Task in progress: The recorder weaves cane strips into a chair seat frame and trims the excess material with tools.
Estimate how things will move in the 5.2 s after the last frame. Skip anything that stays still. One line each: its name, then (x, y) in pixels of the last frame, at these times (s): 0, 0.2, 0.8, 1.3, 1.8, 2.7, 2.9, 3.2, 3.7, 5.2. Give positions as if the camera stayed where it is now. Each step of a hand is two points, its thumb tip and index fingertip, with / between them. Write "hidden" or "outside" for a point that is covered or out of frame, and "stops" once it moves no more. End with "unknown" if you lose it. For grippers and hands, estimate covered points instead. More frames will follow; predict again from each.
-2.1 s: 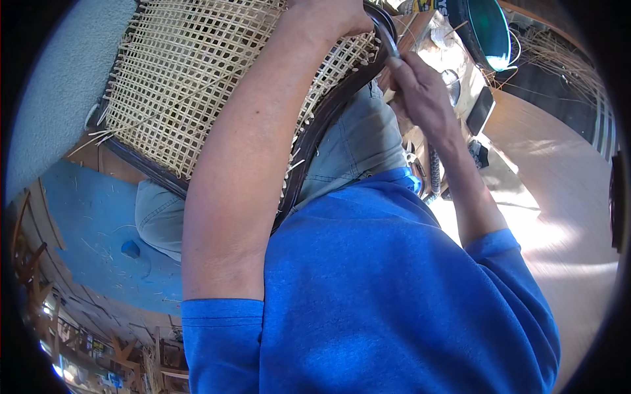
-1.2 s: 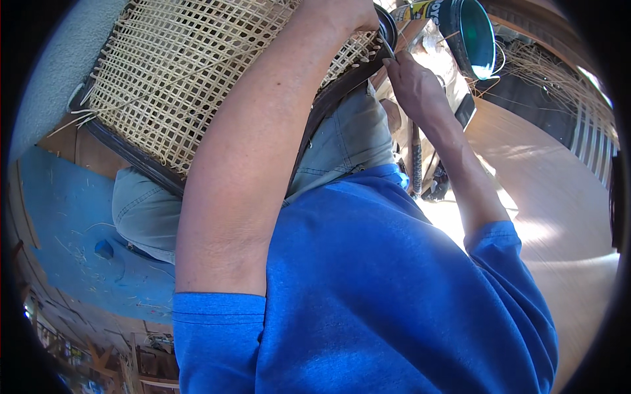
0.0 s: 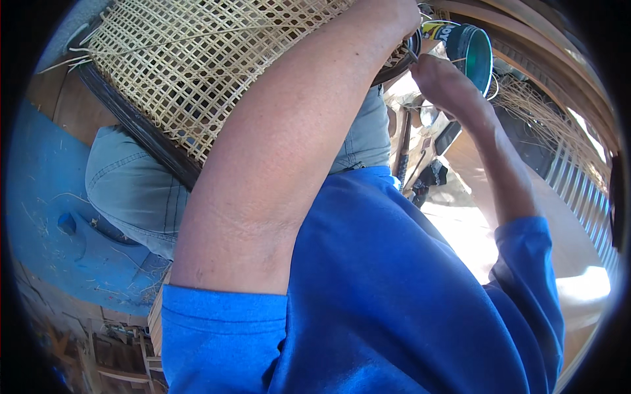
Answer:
dark wooden chair with woven cane back: (207, 44) (214, 41) (228, 58) (230, 50) (225, 50) (222, 39) (221, 44) (246, 48) (256, 41) (225, 36)
small knife with dark handle: (415, 58) (420, 55) (420, 55) (434, 55) (325, 133) (333, 115) (351, 117) (331, 147) (323, 163) (145, 149)
long thin cane strip: (197, 34) (197, 34) (197, 34) (197, 34) (197, 34) (197, 34) (197, 34) (197, 34) hidden (195, 52)
left hand: (397, 22)/outside (404, 21)/outside (218, 90)/(210, 75) (139, 115)/(119, 106) (142, 120)/(159, 104) (145, 117)/(165, 103) (145, 123)/(164, 107) (163, 141)/(180, 122) (172, 141)/(197, 114) (155, 128)/(160, 119)
right hand: (416, 76)/(420, 69) (419, 60)/(433, 75) (417, 55)/(427, 70) (429, 55)/(432, 70) (333, 143)/(326, 130) (332, 125)/(320, 128) (349, 128)/(332, 127) (325, 165)/(318, 142) (314, 183)/(307, 156) (270, 42)/(267, 35)

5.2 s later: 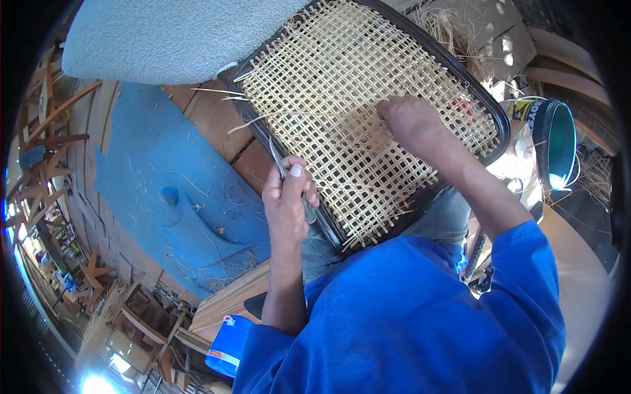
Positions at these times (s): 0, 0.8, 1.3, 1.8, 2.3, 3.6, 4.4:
small knife with dark handle: (286, 177) (398, 136) (378, 130) (357, 125) (333, 119) (324, 107) hidden
long thin cane strip: (330, 113) (382, 94) (407, 106) (403, 106) (349, 115) (363, 107) (395, 102)
left hand: (298, 166)/(302, 161) (417, 111)/(415, 122) (381, 123)/(372, 125) (392, 130)/(379, 132) (328, 123)/(306, 142) (321, 115)/(305, 122) (367, 119)/(359, 121)
right hand: (388, 120)/(386, 113) (409, 84)/(411, 82) (425, 100)/(431, 100) (414, 103)/(422, 101) (358, 111)/(364, 109) (402, 114)/(398, 106) (403, 95)/(413, 98)

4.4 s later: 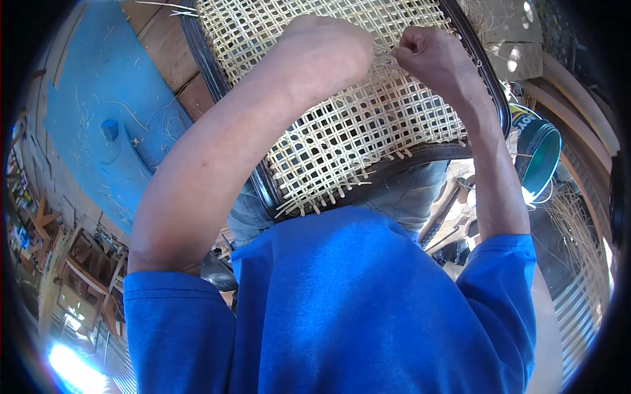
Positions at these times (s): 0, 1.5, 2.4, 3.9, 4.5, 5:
small knife with dark handle: hidden hidden hidden (303, 46) (345, 34) (241, 21)
long thin cane strip: (385, 54) (368, 46) (366, 49) (368, 63) (389, 70) (320, 46)
left hand: (345, 62)/(334, 63) (336, 58)/(322, 61) (327, 67)/(326, 66) (339, 39)/(316, 52) (338, 37)/(324, 41) (248, 28)/(234, 21)
right hand: (398, 49)/(408, 56) (387, 45)/(401, 55) (385, 44)/(392, 47) (407, 71)/(426, 77) (429, 93)/(450, 101) (407, 77)/(412, 70)

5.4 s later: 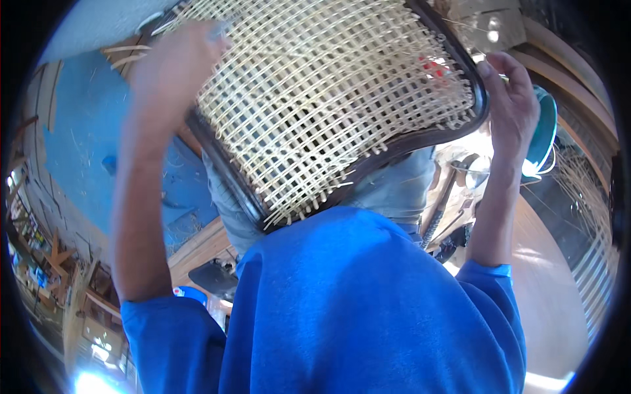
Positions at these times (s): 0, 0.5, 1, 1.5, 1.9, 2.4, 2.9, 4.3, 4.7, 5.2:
dark wooden chair with woven cane back: (311, 74) (310, 70) (302, 65) (297, 59) stops
small knife with dark handle: (214, 33) (265, 47) (249, 25) (410, 105) (390, 96) (391, 86) (396, 82) (390, 63) (386, 99) (381, 97)
long thin cane strip: (281, 54) (313, 66) (279, 52) (293, 65) (302, 60) (294, 55) (291, 52) (285, 52) (291, 65) (288, 57)
left hand: (218, 35)/(208, 31) (288, 62)/(260, 69) (272, 28)/(256, 54) (372, 105)/(360, 88) (371, 113)/(358, 83) (375, 108)/(351, 74) (364, 98)/(341, 68) (339, 92)/(324, 68) (363, 115)/(344, 88) (360, 111)/(345, 83)
right hand: (475, 63)/(483, 50) (442, 91)/(467, 62) (452, 83)/(482, 60) (402, 123)/(405, 95) (389, 106)/(388, 95) (392, 99)/(390, 97) (394, 94)/(390, 82) (383, 74)/(382, 61) (384, 108)/(380, 84) (384, 111)/(376, 84)

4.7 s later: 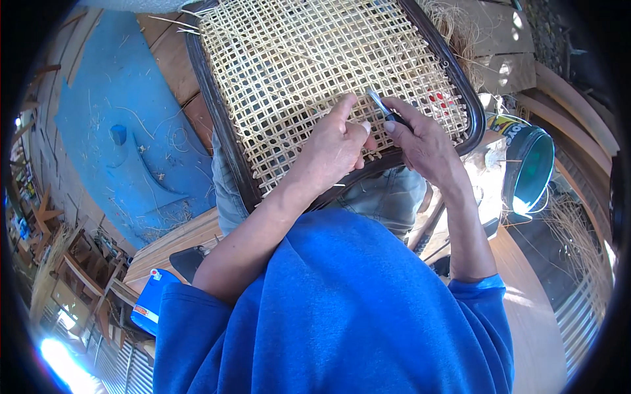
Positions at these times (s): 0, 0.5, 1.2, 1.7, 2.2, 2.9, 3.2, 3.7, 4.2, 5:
small knife with dark handle: (389, 115) (385, 114) (385, 127) (368, 87) (361, 84) (354, 70) (358, 79) (350, 80) (360, 90) (353, 93)
long thin cane strip: (311, 71) (309, 64) (312, 62) (290, 53) (293, 54) (289, 48) (281, 54) (285, 55) (295, 57) (287, 53)
left hand: (366, 125)/(353, 101) (364, 122)/(355, 97) (371, 138)/(362, 113) (346, 90)/(328, 70) (337, 86)/(333, 71) (330, 69)/(324, 55) (321, 89)/(314, 68) (329, 84)/(321, 68) (333, 92)/(325, 71) (329, 86)/(323, 74)
right hand: (386, 122)/(386, 102) (386, 126)/(382, 101) (382, 143)/(380, 112) (365, 95)/(366, 76) (359, 92)/(358, 68) (350, 74)/(353, 57) (355, 86)/(356, 69) (349, 87)/(349, 69) (353, 96)/(358, 79) (349, 99)/(355, 78)

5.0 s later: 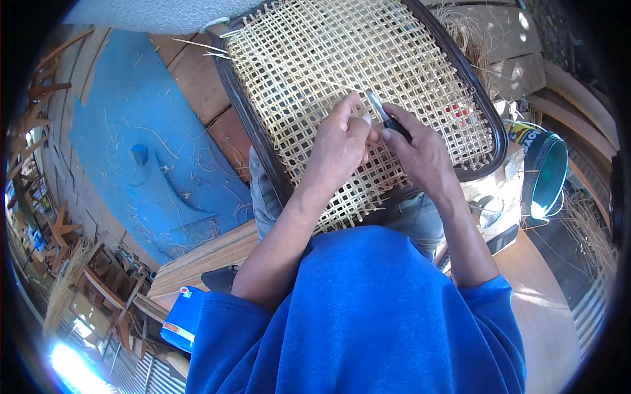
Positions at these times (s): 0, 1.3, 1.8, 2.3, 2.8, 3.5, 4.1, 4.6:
dark wooden chair with woven cane back: (345, 84) (345, 84) (355, 89) (389, 109) (420, 123) stops
small knife with dark handle: (388, 120) (310, 151) (246, 142) (282, 152) (265, 171) (413, 104) hidden hidden
long thin cane strip: (320, 79) (340, 85) (340, 85) (345, 96) (350, 107) (433, 105) (431, 109) (428, 114)
left hand: (367, 115)/(357, 100) (305, 124)/(330, 133) (256, 111)/(263, 112) (293, 130)/(294, 133) (265, 145)/(277, 155) (410, 110)/(399, 128) (390, 120)/(380, 130) (406, 124)/(396, 116)
right hand: (386, 127)/(388, 104) (315, 185)/(326, 147) (479, 163)/(492, 151) (520, 138)/(532, 127) (387, 110)/(387, 102) (447, 92)/(446, 98) (453, 103)/(453, 108) (455, 102)/(454, 101)

